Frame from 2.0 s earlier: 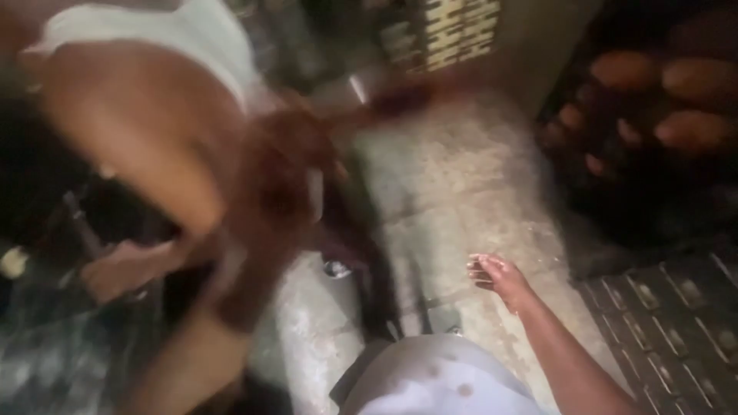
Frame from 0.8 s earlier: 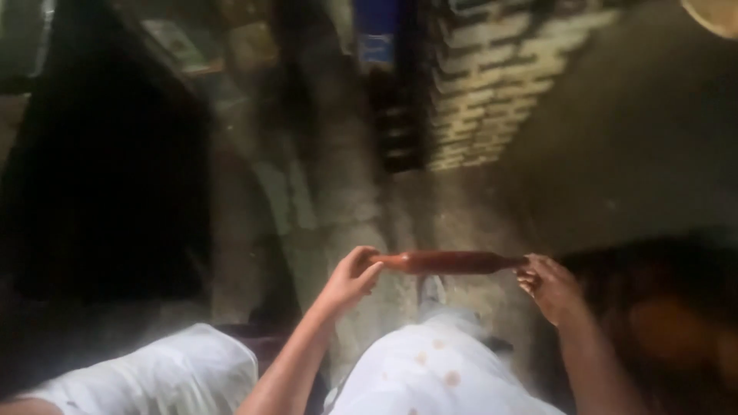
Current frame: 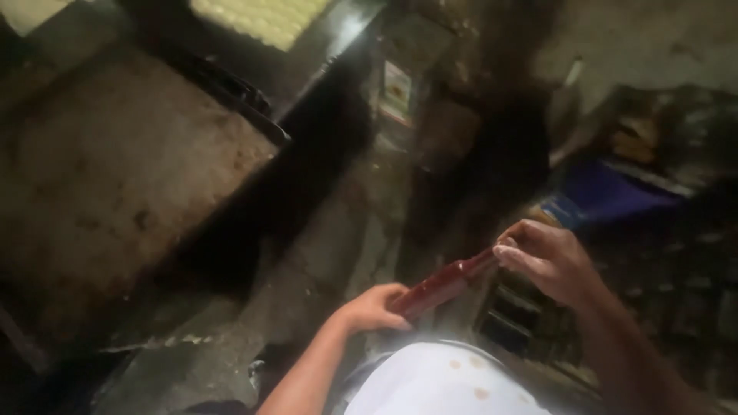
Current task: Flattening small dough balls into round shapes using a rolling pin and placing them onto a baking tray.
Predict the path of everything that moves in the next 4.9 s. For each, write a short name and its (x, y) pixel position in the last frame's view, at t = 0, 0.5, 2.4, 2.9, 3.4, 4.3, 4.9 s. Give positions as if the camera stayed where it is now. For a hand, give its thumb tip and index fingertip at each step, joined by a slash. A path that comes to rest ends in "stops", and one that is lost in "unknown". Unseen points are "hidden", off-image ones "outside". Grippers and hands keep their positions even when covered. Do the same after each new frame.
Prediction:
reddish wooden rolling pin: (431, 290) (438, 208) hidden (292, 237) (319, 194) (363, 123) (420, 93)
left hand: (406, 329)/(414, 298) (431, 238)/(427, 216) unknown
right hand: (501, 248)/(499, 245) (573, 201)/(568, 185) unknown

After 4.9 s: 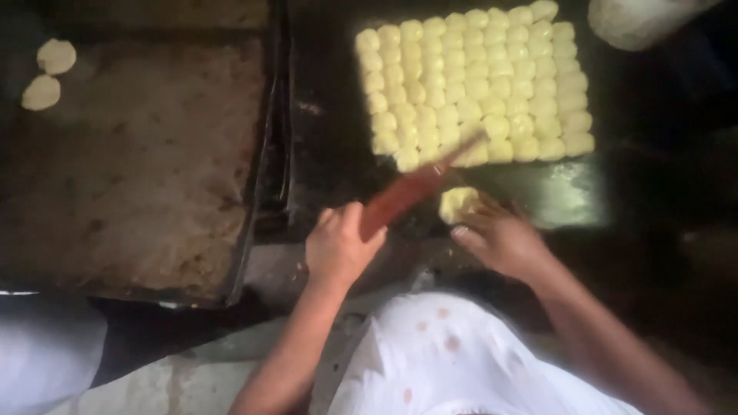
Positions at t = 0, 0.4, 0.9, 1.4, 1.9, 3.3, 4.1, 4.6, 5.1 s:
reddish wooden rolling pin: (394, 201) (435, 188) (424, 248) (199, 255) (132, 280) (176, 217) (206, 199) (377, 195) (435, 217)
small pale dough piece: (459, 205) (451, 210) (459, 195) (387, 223) (243, 275) (257, 194) stops
small pale dough piece: (407, 160) (407, 160) (407, 160) (407, 160) (407, 160) (407, 160) (407, 160) (473, 198) (472, 209)
left hand: (377, 227)/(353, 219) (419, 208)/(397, 175) (390, 270)/(390, 228) (228, 283)/(193, 289) (175, 307)/(143, 307) (198, 248)/(196, 237) (239, 232)/(190, 211) (372, 231)/(344, 212) (410, 237)/(403, 203)
right hand: (464, 240)/(469, 202) (516, 166)/(518, 165) (467, 189)/(467, 172) (400, 196)/(396, 181) (290, 279)/(276, 264) (345, 161)/(363, 167) (476, 213)/(472, 189) (497, 211)/(494, 174) (525, 215)/(518, 209)

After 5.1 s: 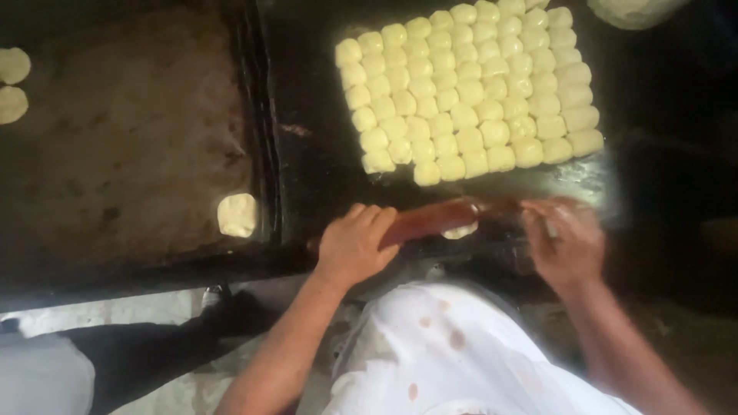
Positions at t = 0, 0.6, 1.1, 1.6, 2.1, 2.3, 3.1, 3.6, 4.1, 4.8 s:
reddish wooden rolling pin: (421, 221) (417, 240) (229, 265) (162, 280) (155, 271) (196, 228) (412, 206) (431, 213) (328, 262) (230, 269)
small pale dough piece: (460, 227) (460, 227) (421, 242) (239, 220) (247, 207) stops
small pale dough piece: (427, 173) (427, 173) (427, 173) (421, 170) (414, 167) (412, 165) (443, 184) (443, 184) (416, 208) (207, 143)
small pale dough piece: (377, 163) (377, 163) (377, 163) (377, 163) (377, 163) (377, 163) (377, 163) (377, 163) (377, 163) (392, 160)
left hand: (396, 243)/(387, 209) (391, 262)/(388, 224) (230, 292)/(190, 272) (164, 301)/(124, 299) (168, 291)/(127, 285) (207, 254)/(164, 245) (397, 225)/(385, 191) (413, 229)/(407, 190) (308, 293)/(290, 253) (223, 302)/(187, 288)
right hand: (511, 214)/(505, 208) (493, 206)/(489, 198) (454, 226)/(457, 213) (290, 187)/(281, 177) (366, 177)/(367, 163) (444, 176)/(437, 154) (498, 227)/(500, 208) (522, 180)/(524, 177) (468, 206)/(471, 197) (290, 142)/(275, 129)

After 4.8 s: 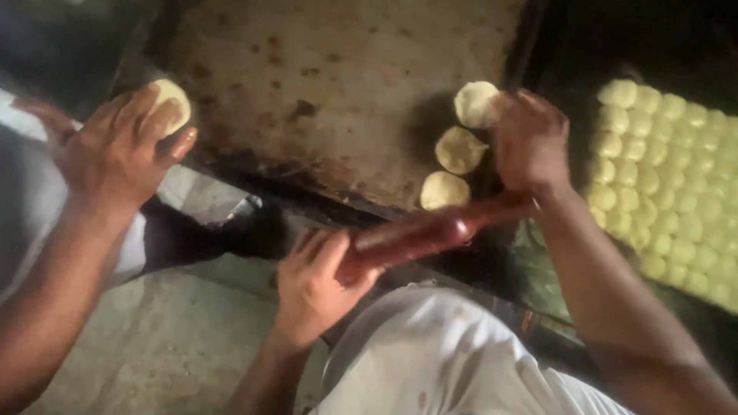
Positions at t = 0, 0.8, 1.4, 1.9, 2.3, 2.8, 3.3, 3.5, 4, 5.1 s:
reddish wooden rolling pin: (404, 241) (542, 252) (575, 279) (572, 280) (526, 298) (434, 264) (384, 227) (457, 222) (585, 253) (570, 295)
small pale dough piece: (653, 235) outside outside outside (691, 309) (515, 68) (483, 40) stops
small pale dough piece: (602, 197) (602, 197) (602, 197) (602, 197) (602, 197) (602, 197) (602, 197) (614, 224) (642, 288) (619, 280)
left hand: (373, 266)/(355, 236) (507, 273)/(502, 238) (551, 284)/(567, 248) (540, 290)/(568, 256) (480, 306)/(504, 268) (396, 276)/(389, 238) (368, 250)/(349, 226) (422, 240)/(407, 212) (541, 268)/(551, 233) (525, 292)/(566, 265)
right hand: (499, 132)/(492, 108) (661, 267)/(664, 242) (649, 330)/(643, 314) (652, 305)/(651, 303) (598, 280)/(610, 267) (511, 92)/(512, 80) (628, 143)/(624, 131) (597, 202)/(598, 179) (623, 307)/(646, 271) (628, 282)/(639, 270)

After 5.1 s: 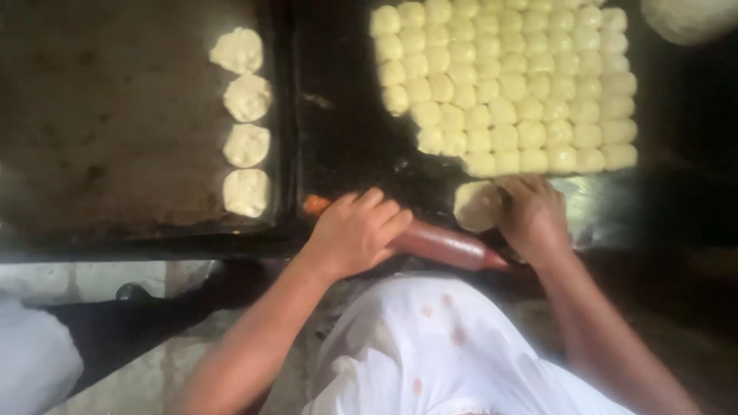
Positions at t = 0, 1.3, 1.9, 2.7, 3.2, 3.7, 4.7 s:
reddish wooden rolling pin: (424, 240) (220, 257) (278, 216) (434, 219) (440, 211) (370, 252) (185, 267)
small pale dough piece: (476, 206) (250, 19) (223, 11) stops
small pale dough piece: (430, 141) (430, 141) (430, 141) (430, 141) (430, 141) (463, 201) outside
left hand: (390, 254)/(406, 215) (200, 288)/(168, 261) (252, 244)/(221, 214) (408, 233)/(407, 198) (415, 224)/(418, 184) (325, 274)/(328, 232) (170, 307)/(133, 280)
right hand: (493, 203)/(500, 188) (293, 30)/(285, 20) (444, 142)/(438, 129) (530, 230)/(532, 224) (537, 202)/(532, 198) (486, 213)/(488, 199) outside

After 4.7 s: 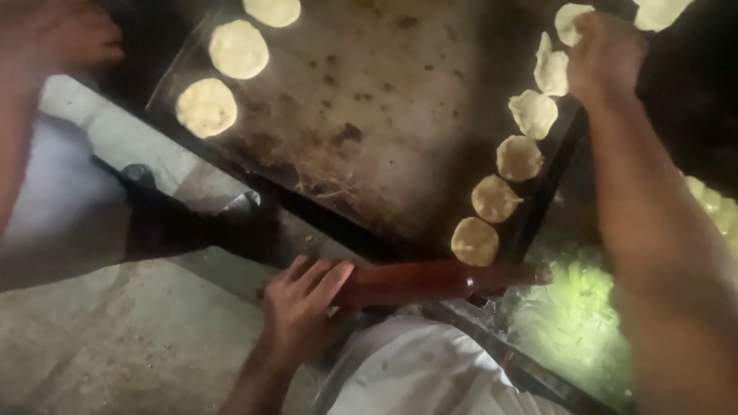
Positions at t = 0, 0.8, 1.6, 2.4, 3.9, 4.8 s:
reddish wooden rolling pin: (401, 284) (437, 288) (588, 348) (597, 330) (340, 282) (410, 250)
small pale dough piece: hidden hidden (609, 360) (606, 372) (420, 217) (399, 199)
small pale dough piece: (652, 274) (652, 274) (652, 274) (652, 274) (652, 274) (622, 339)
left hand: (350, 304)/(349, 265) (387, 298)/(383, 269) (535, 356)/(563, 328) (581, 345)/(594, 300) (306, 302)/(279, 282) (378, 273)/(363, 249)
right hand: (574, 40)/(572, 31) (709, 153)/(698, 149) (618, 382)/(638, 351) (682, 382)/(677, 377) (439, 261)/(431, 253) (614, 271)/(614, 249)

